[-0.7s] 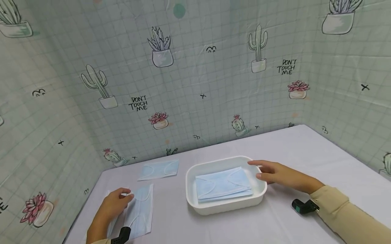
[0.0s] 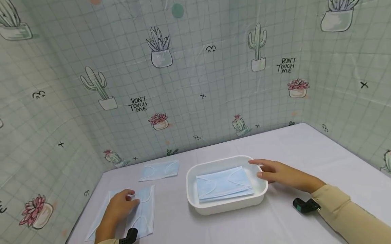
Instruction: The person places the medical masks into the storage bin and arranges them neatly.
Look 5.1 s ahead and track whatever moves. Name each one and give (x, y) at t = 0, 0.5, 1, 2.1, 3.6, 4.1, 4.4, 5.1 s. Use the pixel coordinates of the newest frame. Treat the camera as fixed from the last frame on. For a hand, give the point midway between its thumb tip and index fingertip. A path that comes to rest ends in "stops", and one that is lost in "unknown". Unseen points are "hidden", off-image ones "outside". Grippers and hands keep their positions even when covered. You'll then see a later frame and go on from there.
light blue medical mask: (142, 211) (147, 210) (150, 209) (152, 207) (151, 197) (152, 194) (153, 193) (153, 186)
left hand: (139, 195) (141, 193) (142, 192) (141, 195) (138, 183) (137, 183) (136, 179) (139, 181)

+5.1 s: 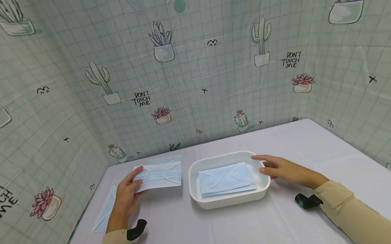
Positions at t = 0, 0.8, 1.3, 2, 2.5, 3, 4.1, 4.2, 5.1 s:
light blue medical mask: (158, 176) (160, 176) (163, 173) (165, 174) (173, 171) (187, 171) (197, 160) (199, 160) (208, 160)
left hand: (144, 172) (147, 170) (149, 168) (150, 168) (159, 165) (171, 162) (180, 152) (181, 151) (194, 150)

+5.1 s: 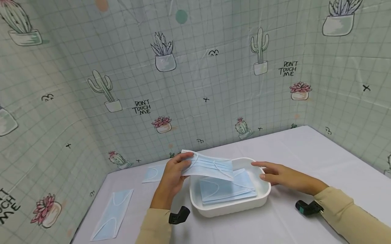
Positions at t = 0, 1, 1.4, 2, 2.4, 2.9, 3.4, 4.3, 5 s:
light blue medical mask: (208, 167) (215, 167) (214, 169) (223, 170) (225, 171) (226, 173) (228, 174) (227, 177) (226, 179)
left hand: (194, 157) (202, 159) (202, 161) (211, 161) (214, 161) (214, 163) (216, 165) (215, 167) (210, 167)

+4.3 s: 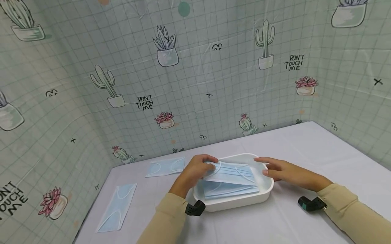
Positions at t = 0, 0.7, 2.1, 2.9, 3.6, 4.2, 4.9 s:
left hand: (218, 164) (213, 163) (211, 167) (208, 156) (180, 164) (170, 172) (144, 177)

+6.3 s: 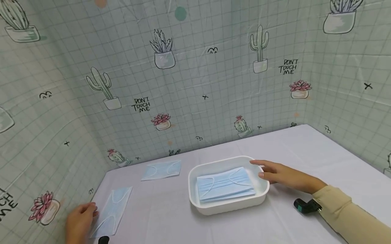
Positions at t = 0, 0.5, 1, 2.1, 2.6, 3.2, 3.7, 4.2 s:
light blue medical mask: (112, 212) (114, 211) hidden (112, 210) (115, 201) (125, 193) (128, 189) (138, 186)
left hand: (99, 204) (106, 210) unknown

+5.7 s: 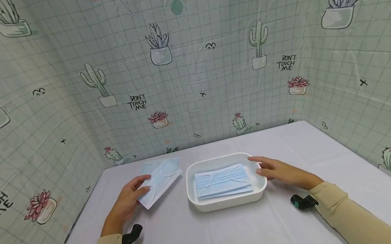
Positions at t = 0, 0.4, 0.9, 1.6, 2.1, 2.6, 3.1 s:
light blue medical mask: (159, 183) (160, 181) (160, 179) (161, 176) (161, 175) (161, 171) (165, 168)
left hand: (152, 180) (154, 179) (153, 177) (152, 168) (152, 169) (154, 167) (156, 165)

